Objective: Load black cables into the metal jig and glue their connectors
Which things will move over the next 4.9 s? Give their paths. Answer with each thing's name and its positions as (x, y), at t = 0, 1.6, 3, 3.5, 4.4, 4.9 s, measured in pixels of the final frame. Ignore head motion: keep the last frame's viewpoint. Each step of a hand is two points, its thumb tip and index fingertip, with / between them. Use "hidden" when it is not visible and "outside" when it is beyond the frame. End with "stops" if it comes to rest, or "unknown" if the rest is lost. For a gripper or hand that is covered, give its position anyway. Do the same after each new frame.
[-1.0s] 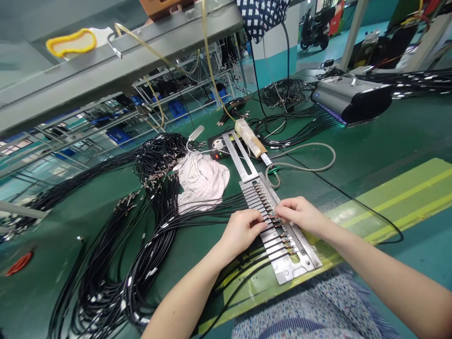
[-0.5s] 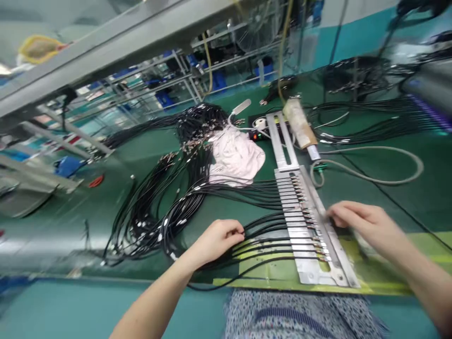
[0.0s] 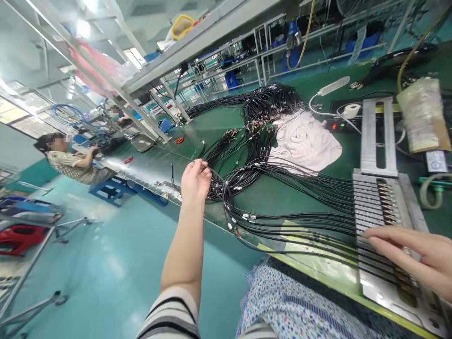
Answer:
slotted metal jig with hinged lid: (392, 240) (392, 237) (408, 233) outside hidden hidden
looped bundle of black cables: (244, 202) (260, 199) (246, 192) (250, 203) (380, 232) hidden
left hand: (203, 158)/(203, 164) (258, 168)/(253, 164) outside/(427, 320) (241, 175)/(239, 169) (354, 160)/(339, 156) outside
right hand: (375, 246)/(362, 237) outside/(424, 212) (448, 303)/(424, 288) unknown

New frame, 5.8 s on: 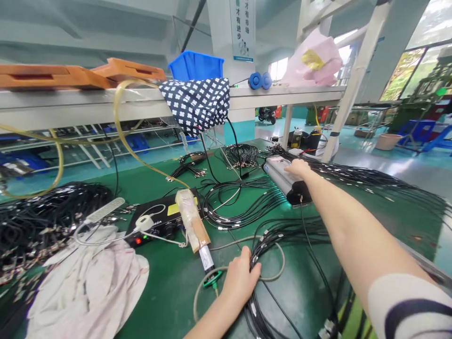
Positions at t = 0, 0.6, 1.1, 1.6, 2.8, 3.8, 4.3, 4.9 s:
looped bundle of black cables: (293, 287) (294, 286) (298, 302) (297, 303) (247, 312) stops
silver UV curing lamp: (288, 179) (293, 165) (370, 202) (382, 231) hidden hidden hidden hidden
pale pink cloth: (88, 287) (88, 287) (88, 287) (88, 287) (88, 287) (63, 310) outside outside
left hand: (254, 264)/(252, 263) (253, 269)/(252, 262) (253, 267)/(251, 262) (253, 266)/(250, 262) (158, 320)/(164, 303) outside outside outside
right hand: (286, 166)/(290, 163) (296, 156)/(301, 154) (379, 178)/(384, 183) (393, 211)/(395, 214) outside outside outside outside

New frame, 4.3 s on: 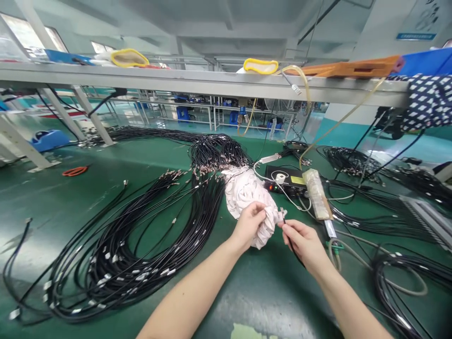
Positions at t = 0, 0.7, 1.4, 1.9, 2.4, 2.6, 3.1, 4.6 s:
pale pink cloth: (251, 202) (252, 203) (255, 208) (254, 207) (255, 206) (254, 206) (254, 206) (244, 196)
single black cable with connector: (286, 229) (282, 233) (282, 233) (281, 235) (285, 232) (283, 235) (285, 230) (318, 235)
left hand: (268, 211)/(268, 210) (275, 223)/(268, 220) (278, 220)/(276, 211) (280, 229)/(277, 222) (283, 226)/(278, 221) (281, 225)/(275, 221) (283, 225)/(270, 216) (320, 219)/(310, 227)
right hand: (282, 224)/(278, 229) (278, 232)/(273, 234) (281, 231)/(277, 241) (281, 236)/(278, 246) (285, 230)/(281, 242) (282, 234)/(278, 247) (286, 229)/(282, 240) (318, 240)/(309, 244)

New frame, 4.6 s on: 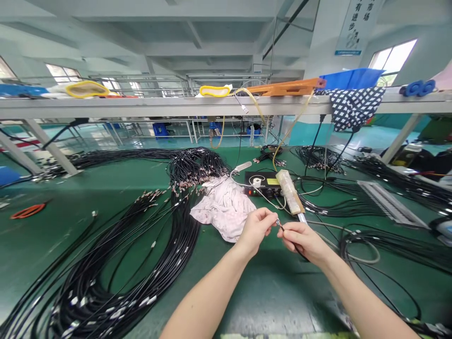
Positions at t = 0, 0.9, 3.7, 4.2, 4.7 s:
slotted metal jig with hinged lid: (390, 202) (390, 202) (426, 209) (350, 292) (299, 294)
looped bundle of black cables: (326, 198) (326, 198) (337, 204) (153, 258) (165, 276)
left hand: (279, 214)/(275, 222) (275, 214)/(274, 220) (330, 168)/(327, 159) (170, 174)/(169, 151) unknown
right hand: (282, 232)/(278, 238) (283, 239)/(279, 240) (447, 208)/(446, 215) (403, 334)/(372, 307) outside

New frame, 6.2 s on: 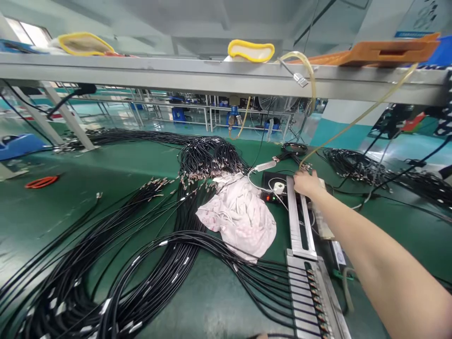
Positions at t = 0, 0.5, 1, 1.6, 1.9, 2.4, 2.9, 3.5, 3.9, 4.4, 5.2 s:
slotted metal jig with hinged lid: (316, 301) outside stops
looped bundle of black cables: (169, 292) (169, 292) (165, 295) (160, 309) (162, 306) (154, 309) (152, 302) (147, 309) (150, 313) (154, 315) (163, 309)
right hand: (291, 180)/(292, 175) outside/(331, 321) outside/(334, 330) outside/(331, 332) outside/(330, 334) outside/(337, 333) outside/(344, 329) outside/(345, 329) outside outside outside

